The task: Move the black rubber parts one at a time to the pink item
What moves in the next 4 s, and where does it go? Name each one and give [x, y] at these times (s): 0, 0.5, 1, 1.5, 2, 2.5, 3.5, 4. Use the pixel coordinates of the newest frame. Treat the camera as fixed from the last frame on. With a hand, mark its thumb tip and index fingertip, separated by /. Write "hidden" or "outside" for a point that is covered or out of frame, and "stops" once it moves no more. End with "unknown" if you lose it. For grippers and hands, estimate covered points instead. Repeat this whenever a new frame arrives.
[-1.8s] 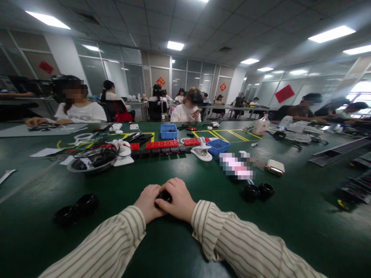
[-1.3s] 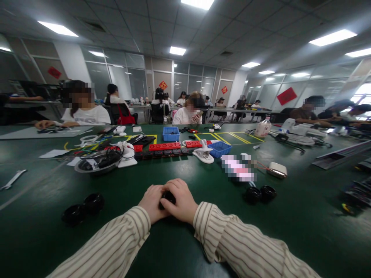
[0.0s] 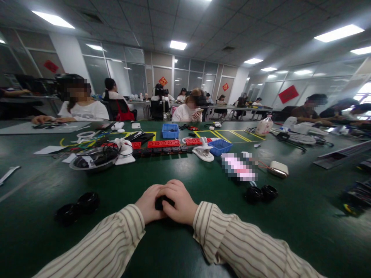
right hand: [164, 204]/[157, 201] [162, 203]/[160, 199] [157, 202]/[161, 190] [164, 205]/[157, 200] [158, 202]/[161, 194] [159, 203]/[159, 194] [157, 202]/[161, 192] [161, 203]/[159, 194]

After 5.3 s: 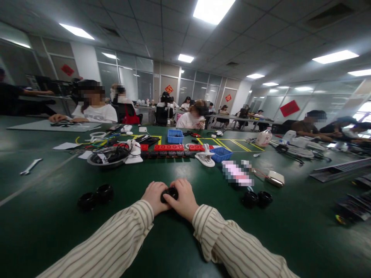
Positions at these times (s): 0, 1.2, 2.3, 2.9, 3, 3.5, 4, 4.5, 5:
black rubber ring: [170, 193] [170, 199] [171, 196] [169, 202] [170, 199] [170, 199] [171, 196] [170, 200] [171, 196]
left hand: [169, 203]/[168, 193] [169, 209]/[173, 193] [171, 213]/[174, 191] [168, 210]/[173, 195] [169, 211]/[174, 192] [169, 208]/[172, 197] [170, 215]/[174, 191] [169, 209]/[171, 198] [171, 213]/[174, 191]
right hand: [165, 196]/[170, 190] [170, 202]/[164, 197] [166, 200]/[167, 189] [171, 206]/[164, 204] [169, 203]/[164, 196] [168, 201]/[166, 197] [165, 200]/[167, 189] [167, 202]/[165, 199] [165, 201]/[167, 189]

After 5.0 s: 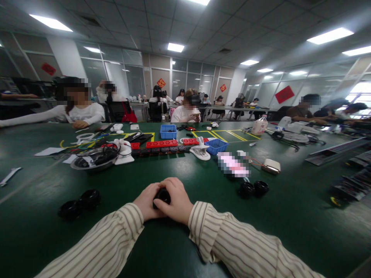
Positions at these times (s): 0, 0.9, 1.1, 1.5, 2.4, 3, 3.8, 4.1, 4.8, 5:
black rubber ring: [163, 195] [163, 196] [163, 196] [162, 202] [163, 198] [162, 201] [162, 201] [161, 199] [183, 180] [182, 180]
black threaded rubber part: [158, 204] [157, 205] [158, 203] [156, 206] [157, 205] [156, 206] [156, 205] [158, 205] [164, 197] [164, 197]
left hand: [165, 212]/[167, 189] [164, 210]/[167, 190] [164, 208]/[165, 194] [162, 209]/[167, 195] [164, 212]/[167, 190] [161, 210]/[166, 196] [162, 209]/[167, 196] [162, 208]/[166, 195] [167, 209]/[161, 181] [167, 211]/[159, 181]
right hand: [156, 202]/[158, 189] [158, 201]/[157, 191] [156, 201]/[160, 194] [160, 206]/[155, 204] [159, 201]/[157, 192] [161, 204]/[155, 204] [159, 203]/[156, 201] [154, 207]/[156, 193] [180, 180]/[183, 179] [176, 183]/[177, 175]

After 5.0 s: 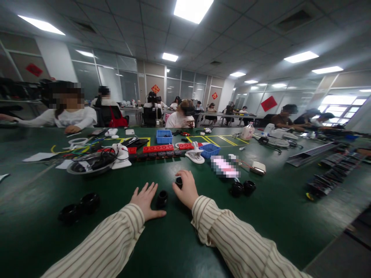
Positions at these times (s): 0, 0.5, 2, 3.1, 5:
black rubber ring: [179, 182] [180, 182] [179, 188] [257, 195] [244, 197]
black threaded rubber part: [162, 198] [191, 226] [243, 203] stops
black rubber fitting with ring: [90, 203] [90, 203] [90, 203] [90, 203] [151, 200]
left hand: [166, 212]/[157, 184] [163, 217]/[158, 186] [165, 212]/[159, 188] [162, 211]/[157, 188] [159, 201]/[159, 194]
right hand: [174, 185]/[175, 177] [190, 232]/[180, 222] [181, 193]/[174, 185] [252, 195]/[256, 190] [135, 172]/[136, 170]

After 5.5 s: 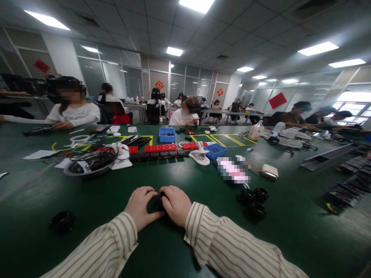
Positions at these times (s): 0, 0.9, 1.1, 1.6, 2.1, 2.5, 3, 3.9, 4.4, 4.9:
black rubber fitting with ring: [155, 203] [156, 207] [156, 206] [156, 207] [158, 207] [158, 208] [157, 214] [156, 217] [157, 211] [158, 210]
left hand: [161, 211]/[158, 196] [158, 216]/[161, 199] [155, 214]/[160, 200] [154, 214]/[161, 201] [157, 216]/[162, 201] [161, 223]/[162, 198] [158, 220]/[163, 207] [157, 223]/[165, 204] [159, 221]/[162, 205] [160, 224]/[164, 198]
right hand: [162, 197]/[158, 193] [151, 215]/[152, 197] [150, 212]/[155, 199] [154, 212]/[153, 202] [153, 211]/[154, 202] [149, 216]/[154, 201] [159, 217]/[153, 219] [158, 220]/[152, 221] [151, 215]/[155, 207] [149, 219]/[153, 202]

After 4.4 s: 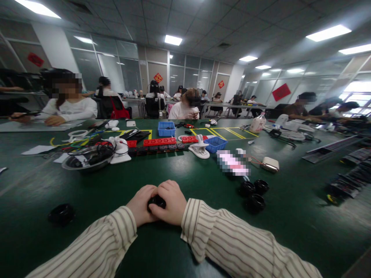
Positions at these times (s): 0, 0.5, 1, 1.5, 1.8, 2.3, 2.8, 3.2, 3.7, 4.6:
right hand: [150, 207]/[153, 200] [147, 211]/[151, 195] [156, 211]/[151, 214] [148, 207]/[154, 198] [156, 212]/[152, 214] [147, 207]/[155, 196] [152, 212]/[148, 202] [153, 206]/[153, 201] [149, 207]/[154, 192] [146, 209]/[154, 195]

